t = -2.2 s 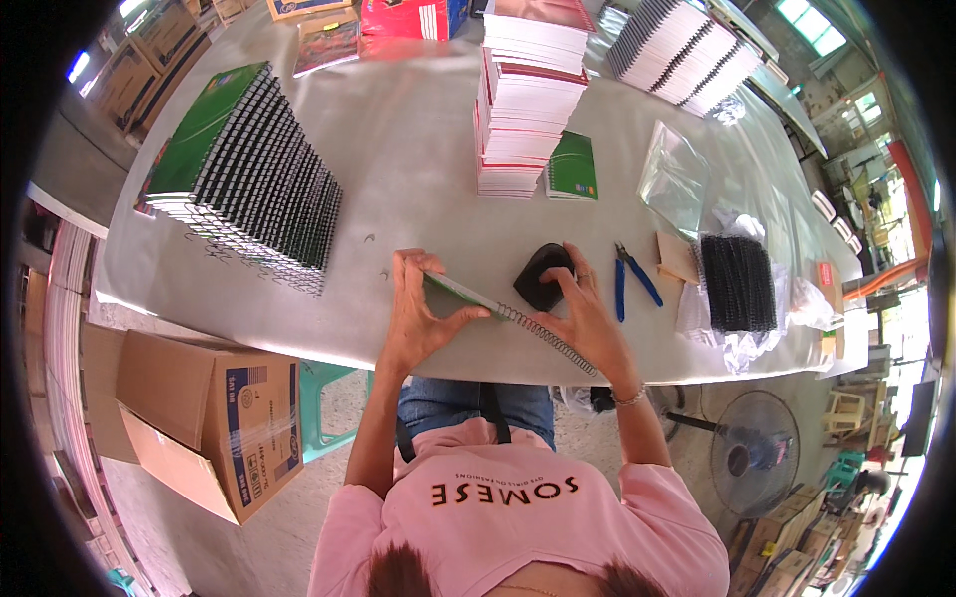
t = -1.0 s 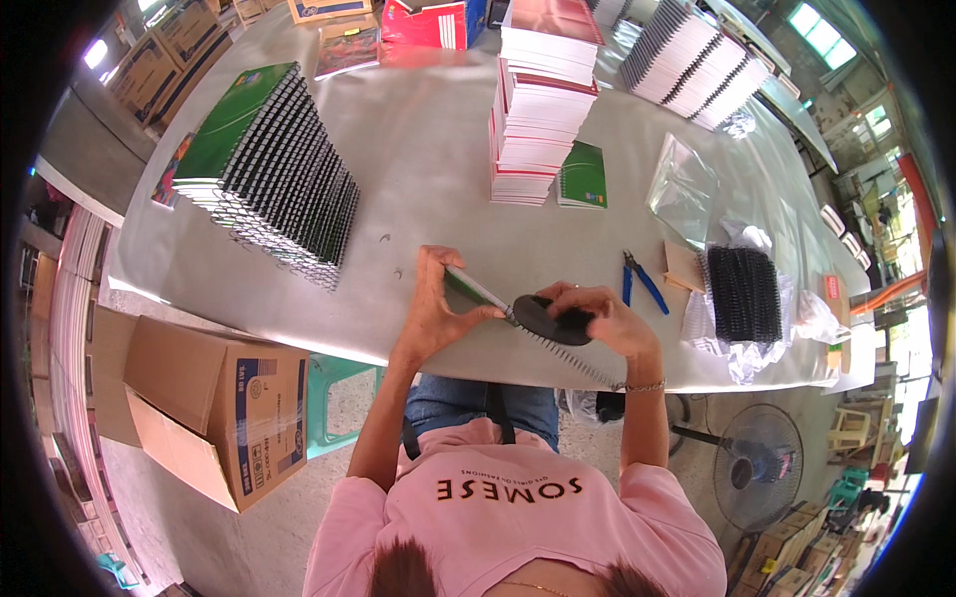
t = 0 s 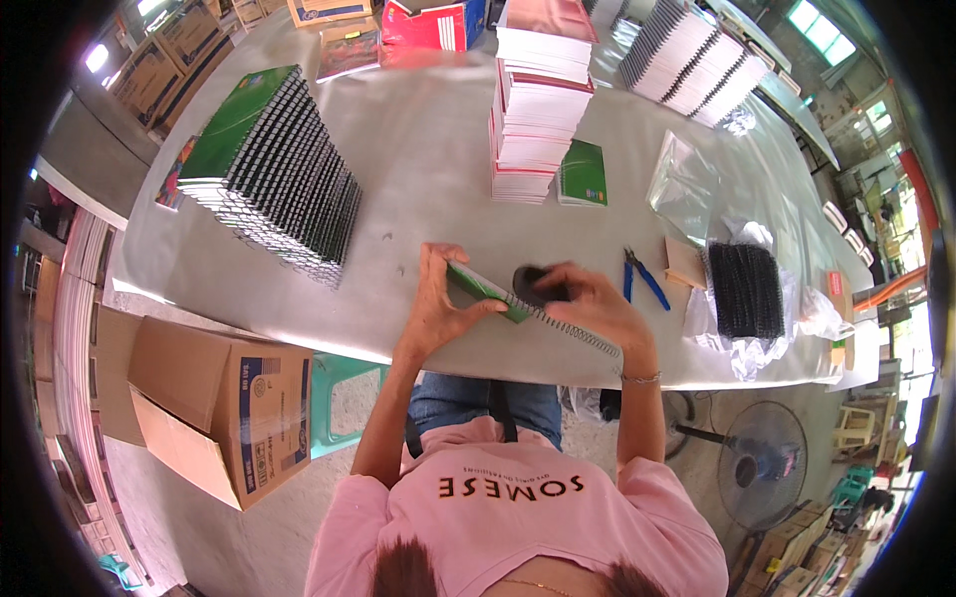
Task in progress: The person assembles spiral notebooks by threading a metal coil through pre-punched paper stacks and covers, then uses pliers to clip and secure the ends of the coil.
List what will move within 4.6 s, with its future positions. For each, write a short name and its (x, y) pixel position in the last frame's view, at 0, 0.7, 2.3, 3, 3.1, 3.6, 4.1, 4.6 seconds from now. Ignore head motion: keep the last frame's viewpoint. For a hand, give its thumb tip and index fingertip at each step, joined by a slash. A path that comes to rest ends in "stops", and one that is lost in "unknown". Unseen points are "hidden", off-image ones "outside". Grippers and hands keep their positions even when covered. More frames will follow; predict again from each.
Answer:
green notebook: (487, 291) (488, 297) (478, 294) (514, 290) (514, 289) (518, 292) (521, 294) (514, 289)
black spiral coil: (553, 321) (542, 320) (518, 326) (534, 281) (534, 281) (534, 285) (534, 281) (521, 274)
black rubber pad: (538, 285) (540, 290) (509, 292) (526, 257) stops
blue-handled pliers: (638, 276) (638, 276) (638, 276) (645, 289) (643, 289) (651, 293) (514, 328) (488, 333)
left hand: (500, 310)/(464, 258) (503, 311)/(468, 260) (506, 328)/(474, 248) (483, 286)/(476, 268) (482, 286)/(478, 273) (487, 290)/(482, 274) (486, 299)/(487, 283) (466, 307)/(478, 284)
right hand: (541, 317)/(538, 290) (540, 317)/(539, 292) (519, 333)/(511, 300) (621, 313)/(650, 288) (627, 310)/(657, 285) (639, 303)/(665, 291) (511, 345)/(538, 309) (488, 350)/(507, 317)

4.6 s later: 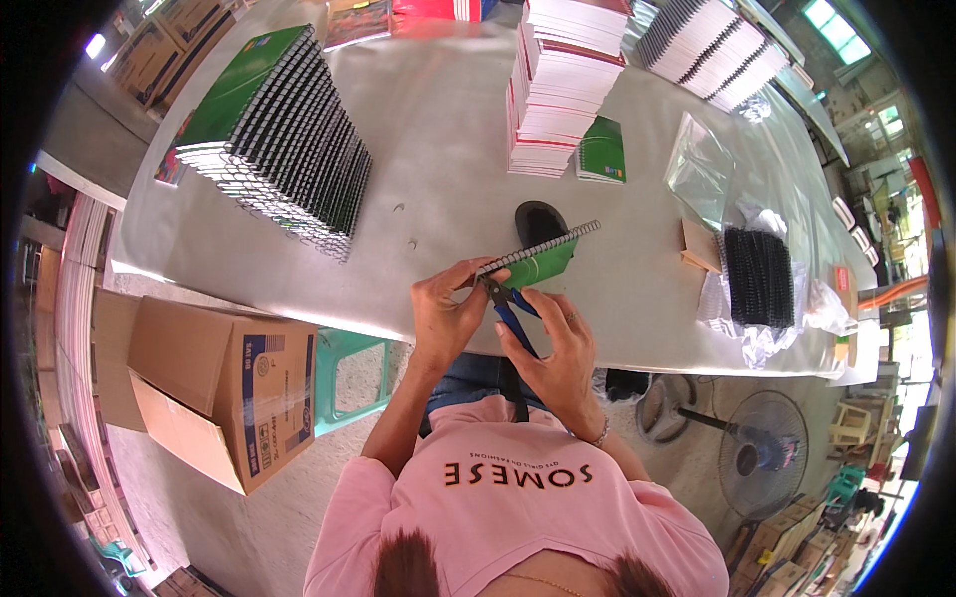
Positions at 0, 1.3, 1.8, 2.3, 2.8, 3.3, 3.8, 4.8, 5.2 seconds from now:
green notebook: (532, 263) (233, 71) (242, 79) (235, 82) stops
black spiral coil: (539, 248) (204, 52) (213, 68) hidden hidden hidden hidden hidden hidden
black rubber pad: (541, 225) (541, 225) (541, 225) (541, 225) (541, 225) (541, 225) (566, 221) (571, 213) (571, 213)
blue-handled pliers: (509, 309) (654, 264) (658, 270) stops
left hand: (481, 281)/(494, 257) (175, 88)/(170, 99) (175, 109)/(176, 117) (202, 210)/(203, 205) (496, 276)/(495, 273) (513, 273)/(509, 236) (550, 256)/(547, 211) (503, 232)/(503, 215) (504, 230)/(504, 214)
right hand: (504, 326)/(525, 292) (644, 268)/(663, 256) (645, 269)/(664, 256) (613, 298)/(617, 281) (588, 319)/(565, 296) (587, 325)/(565, 303) (598, 299)/(594, 288) (585, 285)/(595, 287) (577, 310)/(574, 295)

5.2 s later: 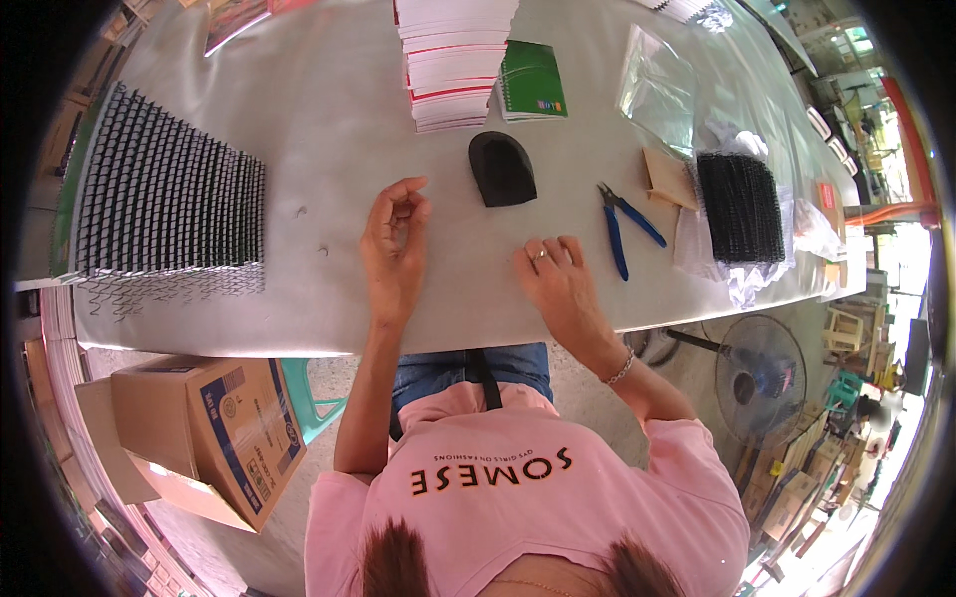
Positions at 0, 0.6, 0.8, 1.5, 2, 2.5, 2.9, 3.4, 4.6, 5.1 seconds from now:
green notebook: (532, 81) (532, 81) (532, 81) (532, 81) (532, 81) (532, 81) (532, 81) (530, 76) (427, 245) (427, 235)
left hand: (424, 206)/(421, 186) (420, 199)/(418, 180) (382, 219)/(393, 208) (288, 328)/(303, 331) (267, 343)/(285, 344) (280, 318)/(295, 322) (327, 303)/(301, 270) (397, 273)/(396, 246) (479, 259)/(422, 227) (484, 243)/(433, 221)
right hand: (530, 277)/(523, 260) (466, 367)/(449, 340) (509, 316)/(504, 280) (334, 285)/(338, 215) (302, 347)/(285, 294) (327, 357)/(301, 308) (477, 245)/(466, 209) (533, 90)/(554, 82) (754, 224)/(762, 220) (685, 194)/(682, 180)

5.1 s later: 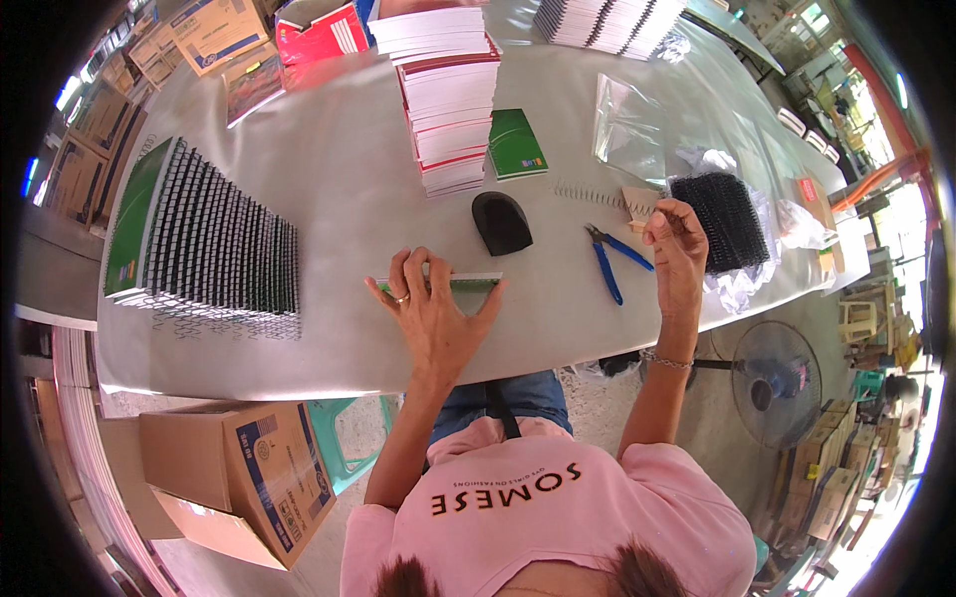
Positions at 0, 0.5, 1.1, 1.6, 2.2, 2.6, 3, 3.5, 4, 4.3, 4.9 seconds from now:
black rubber pad: (500, 224) (500, 224) (500, 224) (500, 224) (500, 224) (500, 224) (500, 224) (507, 221) (503, 287) (485, 266) (498, 261)
black spiral coil: (609, 200) (547, 269) (546, 275) (542, 268) (542, 275) (542, 278) (538, 287) (537, 290) (523, 323) (529, 327) (541, 316)
left hand: (492, 288)/(448, 271) (495, 284)/(458, 271) (488, 282)/(455, 265) (479, 280)/(457, 267) (475, 282)/(458, 266) (477, 282)/(459, 266) (478, 284)/(439, 255) (469, 292)/(413, 256) (463, 297)/(405, 259) (465, 298)/(410, 255) (468, 308)/(414, 261)
right hand: (656, 217)/(652, 206) (525, 273)/(523, 260) (514, 274)/(519, 263) (504, 270)/(508, 258) (496, 272)/(496, 247) (494, 279)/(493, 252) (498, 288)/(495, 265) (518, 248)/(511, 216) (523, 310)/(514, 289) (516, 279)/(515, 267) (514, 306)/(498, 263)

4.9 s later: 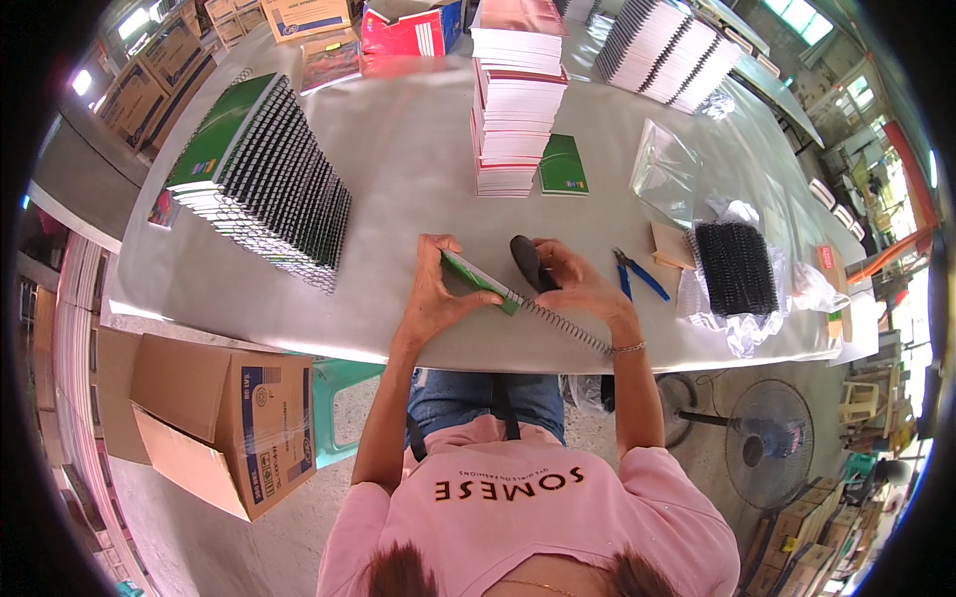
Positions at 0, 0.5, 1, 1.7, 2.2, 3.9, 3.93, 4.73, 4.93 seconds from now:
black rubber pad: (530, 264) (533, 297) (545, 269) (529, 281) (533, 293) (518, 301) (523, 292) (516, 280) (522, 294)
black spiral coil: (560, 321) (564, 331) (546, 316) (550, 331) (549, 326) (524, 338) (518, 328) (526, 322) (524, 329)
left hand: (494, 303)/(455, 248) (493, 298)/(449, 247) (496, 297)/(453, 247) (496, 301)/(453, 237) (499, 305)/(453, 255) (494, 314)/(459, 271) stops
right hand: (537, 307)/(529, 267) (540, 321)/(531, 296) (536, 291)/(554, 261) (528, 305)/(534, 290) (544, 297)/(528, 287) (519, 321)/(514, 292) (518, 321)/(514, 291) (506, 297)/(505, 274) (515, 313)/(510, 297)

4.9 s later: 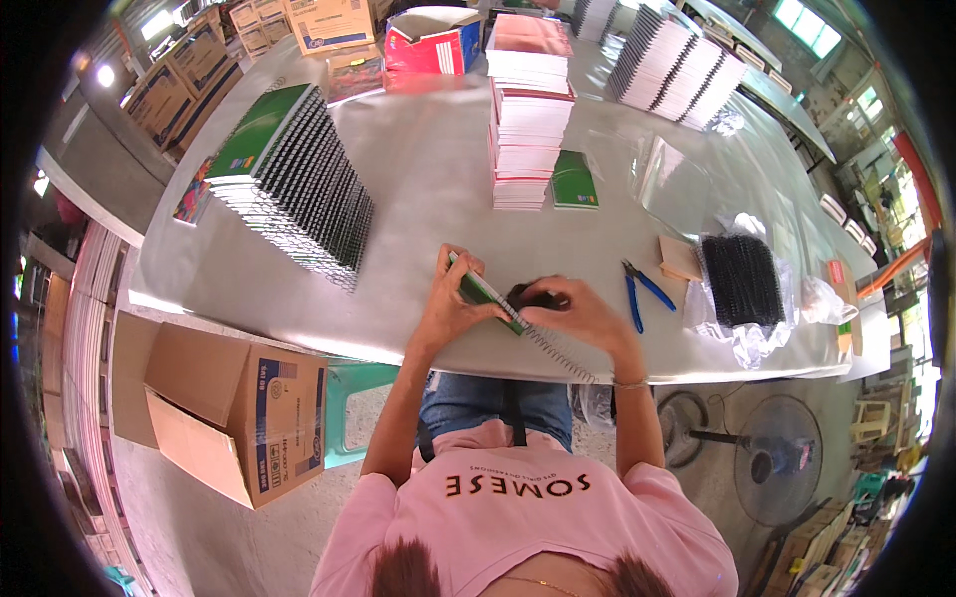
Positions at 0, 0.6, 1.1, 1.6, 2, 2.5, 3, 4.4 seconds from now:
black rubber pad: (533, 298) (534, 278) (515, 274) (517, 264) (503, 259) (504, 308) (515, 275) (530, 239)
black spiral coil: (535, 334) (526, 322) (529, 315) (532, 308) (524, 300) (538, 280) (538, 304) (541, 286)
left hand: (508, 318)/(477, 273) (506, 319)/(477, 274) (505, 313)/(470, 244) (505, 309)/(473, 239) (494, 301)/(470, 256) (477, 282)/(470, 266) (475, 286)/(471, 269) (481, 289)/(473, 274)
right hand: (526, 317)/(523, 303) (520, 306)/(527, 288) (511, 290)/(520, 270) (511, 274)/(524, 262) (498, 260)/(502, 263) (508, 348)/(504, 309) (508, 282)/(515, 279) (495, 284)/(498, 275)

